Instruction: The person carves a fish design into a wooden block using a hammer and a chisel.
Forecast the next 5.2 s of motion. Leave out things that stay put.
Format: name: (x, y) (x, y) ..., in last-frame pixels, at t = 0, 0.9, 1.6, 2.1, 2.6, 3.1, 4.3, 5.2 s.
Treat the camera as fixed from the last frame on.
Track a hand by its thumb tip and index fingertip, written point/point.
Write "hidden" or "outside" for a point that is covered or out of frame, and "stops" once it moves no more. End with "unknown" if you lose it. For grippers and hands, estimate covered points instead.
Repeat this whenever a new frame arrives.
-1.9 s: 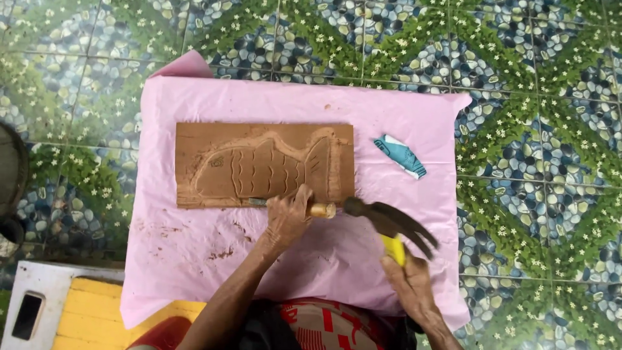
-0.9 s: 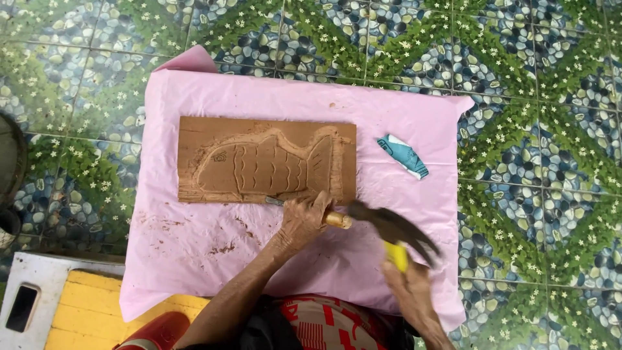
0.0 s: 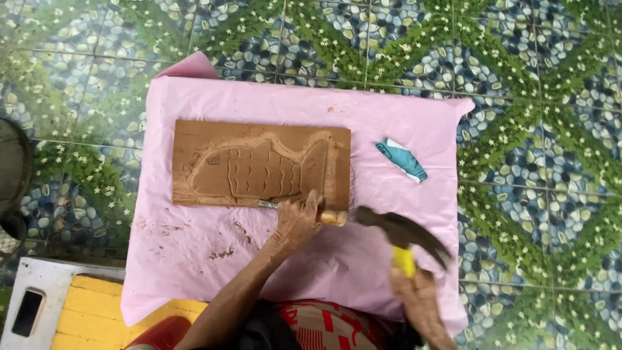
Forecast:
claw hammer with yellow and black handle: (403, 259) (390, 254) (411, 262) (384, 248) (407, 239) (369, 222) (384, 222) (436, 252)
chisel with wooden handle: (303, 211) (301, 210) (304, 210) (295, 206) (279, 206) (171, 204) (326, 221) (318, 214)
wooden block with carved fish: (261, 165) (261, 165) (261, 165) (261, 165) (261, 165) (261, 166) (275, 181) (275, 181)
left hand: (322, 201)/(316, 201) (323, 201)/(316, 202) (328, 201)/(317, 199) (319, 199)/(311, 193) (291, 185)/(293, 190) (196, 182)/(184, 167) (360, 225)/(344, 208) (338, 203)/(332, 202)
right hand: (392, 272)/(387, 267) (385, 269)/(381, 264) (397, 271)/(395, 259) (381, 263)/(378, 261) (397, 254)/(393, 255) (368, 241)/(365, 245) (385, 241)/(383, 239) (418, 267)/(411, 264)

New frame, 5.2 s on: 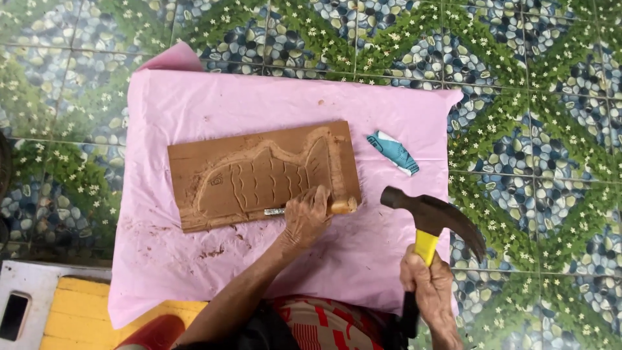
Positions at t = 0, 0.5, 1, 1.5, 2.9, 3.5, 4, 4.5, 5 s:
claw hammer with yellow and black handle: (426, 245) (445, 239) (423, 243) (458, 247) (432, 246) (473, 253) (466, 248) (465, 249) (438, 261)
chisel with wooden handle: (310, 209) (330, 244) (351, 265) (362, 215) (343, 202) (338, 181) (311, 174) (314, 181) (320, 192)
left hand: (329, 198)/(324, 197) (360, 241)/(351, 229) (388, 268)/(373, 261) (395, 208)/(380, 210) (388, 197)/(366, 190) (355, 188)/(359, 168) (332, 183)/(331, 171) (337, 189)/(334, 176) (341, 199)/(339, 188)
right hand: (409, 260)/(401, 257) (432, 254)/(423, 259) (415, 260)/(408, 252) (445, 262)/(437, 251) (424, 264)/(422, 254) (456, 265)/(450, 265) (449, 261)/(442, 263) (449, 262)/(442, 265) (419, 268)/(419, 260)

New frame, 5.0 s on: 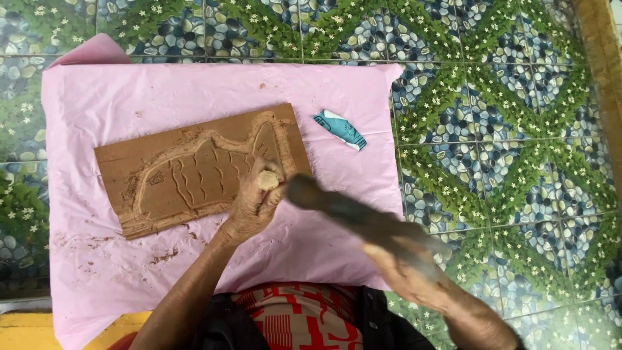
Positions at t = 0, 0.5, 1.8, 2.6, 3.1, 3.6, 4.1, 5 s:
claw hammer with yellow and black handle: (381, 233) (335, 200) (358, 177) (381, 129) (375, 144) (376, 154) (370, 175) (371, 172)
chisel with wooden handle: (264, 185) (263, 185) (269, 147) (277, 163) (249, 179) (269, 180) (272, 184) (249, 175)
left hand: (287, 189)/(283, 178) (287, 181)/(287, 170) (287, 163)/(288, 130) (291, 175)/(290, 170) (276, 177)/(269, 177) (292, 184)/(278, 190) (296, 186)/(290, 185) (274, 173)/(268, 173)
right hand: (365, 243)/(364, 236) (349, 213)/(361, 209) (360, 190)/(361, 175) (368, 160)/(366, 147) (380, 170)/(394, 183) (383, 181)/(389, 183) (378, 203)/(362, 180) (375, 193)/(389, 197)

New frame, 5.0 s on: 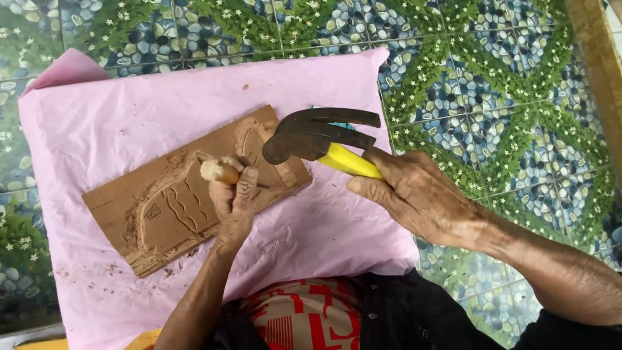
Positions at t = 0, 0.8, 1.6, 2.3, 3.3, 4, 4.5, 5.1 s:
claw hammer with yellow and black handle: (348, 162) (321, 212) (346, 182) (358, 181) (330, 163) (348, 173) hidden (350, 209)
chisel with wooden handle: (227, 176) hidden (230, 158) (243, 171) (244, 169) (261, 176) (227, 178) (225, 223)
left hand: (254, 171)/(247, 172) (267, 180)/(259, 184) (248, 156)/(245, 152) (267, 171)/(261, 159) (267, 166)/(256, 182) (286, 177)/(282, 163) (254, 172)/(252, 174) (254, 218)/(247, 207)
right hand: (353, 184)/(370, 186) (353, 215)/(352, 216) (331, 200)/(346, 190) (344, 199)/(344, 174) (340, 181)/(359, 186) (352, 189)/(354, 181) (376, 202)/(377, 192) (362, 212)/(374, 203)

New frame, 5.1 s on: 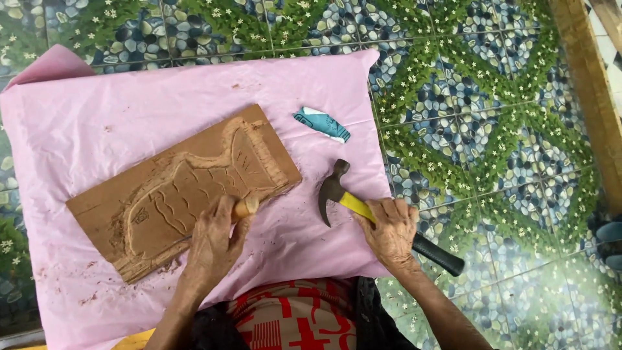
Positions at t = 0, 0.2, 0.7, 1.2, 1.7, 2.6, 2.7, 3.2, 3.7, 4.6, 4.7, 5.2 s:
claw hammer with yellow and black handle: (358, 206) (345, 201) (345, 201) (345, 201) (345, 201) (345, 201) (345, 201) (345, 201) (352, 207) (376, 192) (347, 185) (326, 166)
chisel with wooden handle: (220, 221) (225, 230) (220, 246) (215, 244) (214, 247) (214, 245) (214, 246) (214, 191) (238, 172) (260, 164) (264, 167) (253, 164)
folded teal and white paper: (322, 124) (322, 124) (296, 128) (248, 197) (266, 186) (250, 200) (273, 199) (310, 136) stops
left hand: (249, 216)/(242, 205) (251, 226)/(247, 216) (244, 241)/(242, 209) (247, 234)/(242, 206) (246, 234)/(239, 204) (247, 232)/(242, 207) (246, 232)/(240, 203) (240, 199)/(245, 175) (266, 176)/(260, 166) (282, 162)/(281, 150) (283, 163)/(284, 151) (287, 164)/(280, 155)
right hand: (355, 212)/(367, 203) (357, 187)/(360, 179) (322, 145)/(312, 133) (273, 191)/(262, 186) (289, 175)/(277, 169) (266, 184)/(256, 191) (275, 176)/(273, 184) (331, 155)/(335, 130) (358, 220)/(376, 210) (391, 232)/(395, 223) (382, 219)/(385, 212) (336, 190)/(337, 181)

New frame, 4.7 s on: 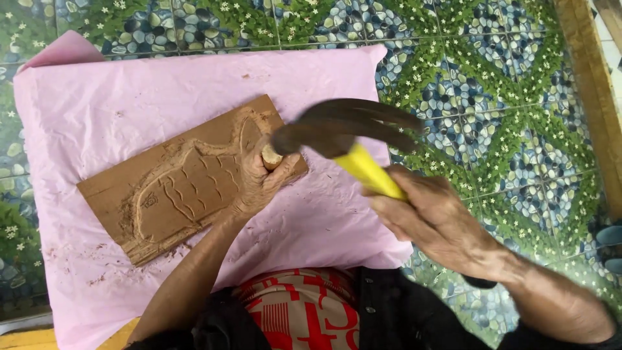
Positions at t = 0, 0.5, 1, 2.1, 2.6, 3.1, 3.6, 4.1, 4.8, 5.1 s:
claw hammer with yellow and black handle: (367, 170) (359, 143) hidden (375, 153) (400, 132) (397, 141) (384, 151) (359, 171) (387, 151) (366, 165)
chisel with wooden handle: (270, 161) (261, 158) (250, 148) hidden (227, 168) (232, 175) (249, 179) stops
left hand: (289, 158)/(290, 146) (295, 159)/(288, 150) (270, 142)/(267, 126) (287, 157)/(276, 164) (255, 168)/(249, 166) (265, 174)/(261, 172) (279, 178)/(272, 172) (288, 182)/(283, 173) (278, 169)/(265, 174) (280, 179)/(275, 163)
right hand: (388, 214)/(391, 207) (345, 183)/(345, 175) (333, 156)/(336, 156) (365, 200)/(360, 173) (380, 192)/(370, 178) (378, 190)/(373, 185) (369, 193)/(367, 194) (352, 207)/(360, 203) (359, 195)/(366, 187) (355, 205)/(364, 195)

